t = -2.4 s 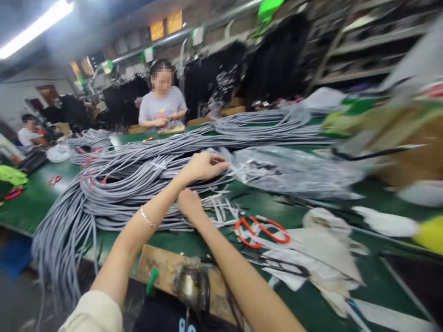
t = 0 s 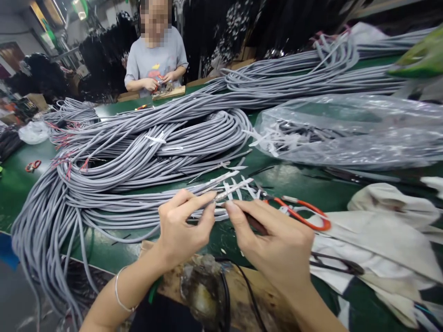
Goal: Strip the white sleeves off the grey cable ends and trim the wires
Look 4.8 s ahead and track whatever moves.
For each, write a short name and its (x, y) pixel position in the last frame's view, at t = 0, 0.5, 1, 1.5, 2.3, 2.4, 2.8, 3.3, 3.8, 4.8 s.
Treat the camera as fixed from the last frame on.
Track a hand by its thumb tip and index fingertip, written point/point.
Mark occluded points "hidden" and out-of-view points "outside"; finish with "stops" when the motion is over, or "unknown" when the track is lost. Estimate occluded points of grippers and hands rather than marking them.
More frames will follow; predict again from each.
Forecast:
grey cable: (213, 198) (216, 203) (217, 205) (190, 183) (214, 198) (218, 199) (211, 197) (216, 203) (211, 205) (209, 204)
thin black stick: (256, 226) (256, 228) (255, 229) (254, 226) (252, 220) (252, 220) (249, 220) (245, 222) (241, 224) (245, 219)
left hand: (211, 202)/(218, 194) (212, 204)/(220, 197) (215, 203)/(221, 201) (196, 189)/(199, 188) (214, 201)/(222, 195) (217, 204)/(226, 197) (211, 199)/(215, 195) (214, 205)/(220, 200) (209, 204)/(216, 203) (209, 207)/(216, 201)
right hand: (229, 203)/(224, 209) (227, 208)/(222, 214) (228, 206)/(223, 214) (220, 221)/(217, 230) (224, 199)/(220, 215) (224, 199)/(218, 214) (225, 202)/(219, 214) (222, 201)/(218, 217) (220, 203)/(215, 213) (220, 201)/(216, 216)

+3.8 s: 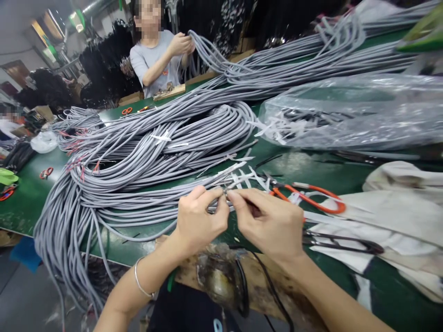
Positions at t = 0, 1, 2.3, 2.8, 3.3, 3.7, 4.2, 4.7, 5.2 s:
grey cable: (222, 195) (220, 194) (219, 192) (207, 186) (212, 189) (213, 190) (212, 187) (166, 163) (207, 195)
thin black stick: (253, 209) (257, 205) hidden hidden hidden (258, 213) (253, 208) (249, 203) (245, 199)
left hand: (220, 194)/(227, 192) (221, 197)/(227, 191) (223, 194)/(226, 193) (204, 185)/(217, 192) (209, 190)/(218, 192) (211, 191)/(218, 187) (212, 188)/(216, 188) (181, 162)/(182, 183) (203, 175)/(217, 204)
right hand: (231, 192)/(227, 202) (231, 190)/(228, 205) (227, 191)/(223, 205) (240, 184)/(238, 193) (232, 191)/(230, 199) (229, 194)/(227, 206) (225, 200)/(223, 208) (200, 235)/(209, 246) (225, 188)/(221, 193)

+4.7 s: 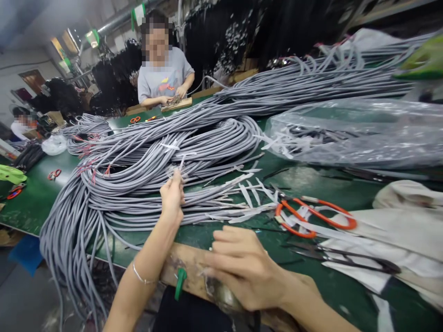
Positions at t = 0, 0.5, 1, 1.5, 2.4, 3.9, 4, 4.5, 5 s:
grey cable: (179, 172) (220, 205) (222, 196) (227, 202) (235, 203) (229, 202) (229, 203) (227, 201) (231, 204)
thin black stick: (263, 215) (259, 211) (276, 215) (278, 215) (281, 216) (289, 217) (287, 217) (309, 198) hidden
left hand: (194, 170)/(193, 192) (218, 184)/(231, 214) (223, 199)/(229, 195) (227, 202)/(233, 198) (229, 208)/(244, 204) (233, 202)/(238, 200) (234, 201)/(239, 203) (235, 200)/(238, 201) (242, 201)/(246, 203)
right hand: (215, 243)/(223, 255) (239, 198)/(234, 204) (250, 198)/(243, 201) (247, 202)/(244, 209) (255, 200)/(247, 203) (241, 204)/(254, 189) (239, 204)/(251, 190) (267, 191)/(282, 189) (258, 199)/(258, 210)

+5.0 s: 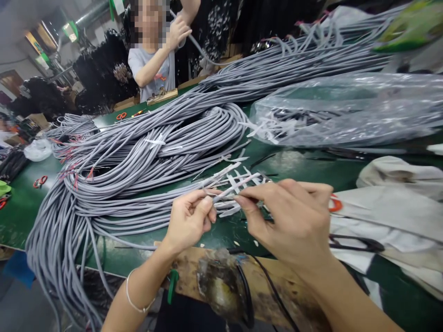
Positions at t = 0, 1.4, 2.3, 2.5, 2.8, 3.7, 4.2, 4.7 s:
grey cable: (213, 199) (203, 199) (207, 199) (208, 201) (212, 199) (202, 203) (203, 207) (205, 199)
thin black stick: hidden hidden (251, 195) (248, 211) (254, 218) (242, 225) (249, 226) (242, 211)
left hand: (222, 196)/(228, 196) (220, 197)/(217, 191) (227, 203)/(212, 202) (226, 208)/(216, 203) (224, 205)/(220, 189) (198, 188)/(197, 194) (159, 171)/(152, 186) (205, 185)/(216, 191)
right hand: (238, 192)/(239, 203) (255, 209)/(255, 212) (227, 189)/(224, 190) (222, 195)/(219, 192) (223, 194)/(217, 198) (215, 202)/(208, 205) (216, 202)/(209, 207) (211, 201)/(203, 205)

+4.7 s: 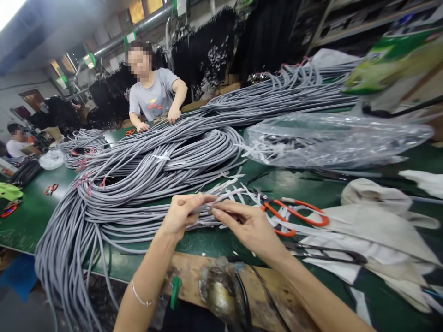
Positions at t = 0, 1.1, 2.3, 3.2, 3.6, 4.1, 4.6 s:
grey cable: (206, 207) (195, 216) (197, 223) (236, 206) (225, 195) (227, 197) (248, 215)
thin black stick: (239, 219) (262, 207) (290, 202) (309, 226) (254, 192) (245, 207) hidden
left hand: (206, 193)/(217, 201) (181, 211)/(190, 221) (198, 221)/(190, 221) (239, 203)/(238, 224) (225, 195)/(233, 194) (227, 199)/(235, 194) (243, 210)/(251, 216)
right hand: (212, 209)/(206, 213) (236, 196)/(231, 201) (250, 193)/(247, 198) (253, 199)/(244, 207) (248, 198)/(235, 206) (242, 210)/(225, 200) (313, 186)/(288, 180)

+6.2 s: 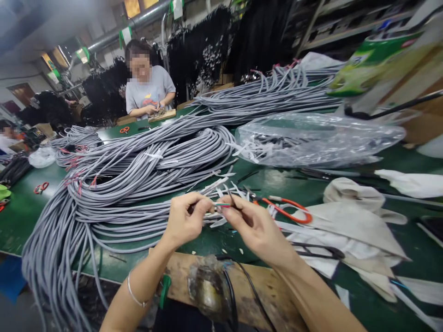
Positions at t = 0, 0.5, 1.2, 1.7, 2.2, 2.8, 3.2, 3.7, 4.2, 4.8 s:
orange-handled scissors: (285, 210) (285, 210) (285, 210) (285, 210) (285, 210) (285, 210) (285, 210) (258, 208) (270, 197) (215, 216)
grey cable: (210, 205) (215, 210) (206, 200) (202, 198) (224, 216) (202, 192) (210, 207) (192, 192) (190, 191) (194, 198)
thin black stick: (242, 214) (247, 214) (230, 218) (244, 209) (285, 194) hidden hidden hidden hidden hidden
left hand: (215, 197)/(212, 217) (221, 198)/(204, 220) (204, 199)/(210, 201) (202, 200)/(215, 206) (219, 214)/(230, 216) (200, 194)/(203, 190) (202, 207)/(218, 205) (189, 194)/(196, 190) (188, 194)/(198, 193) (194, 199)/(202, 200)
right hand: (219, 204)/(222, 214) (217, 206)/(215, 205) (215, 209)/(214, 220) (216, 202)/(227, 220) (253, 186)/(258, 204) (216, 205)/(215, 203) (211, 208)/(217, 227) (268, 206)/(263, 204) (260, 190)/(267, 188) (213, 204)/(217, 207)

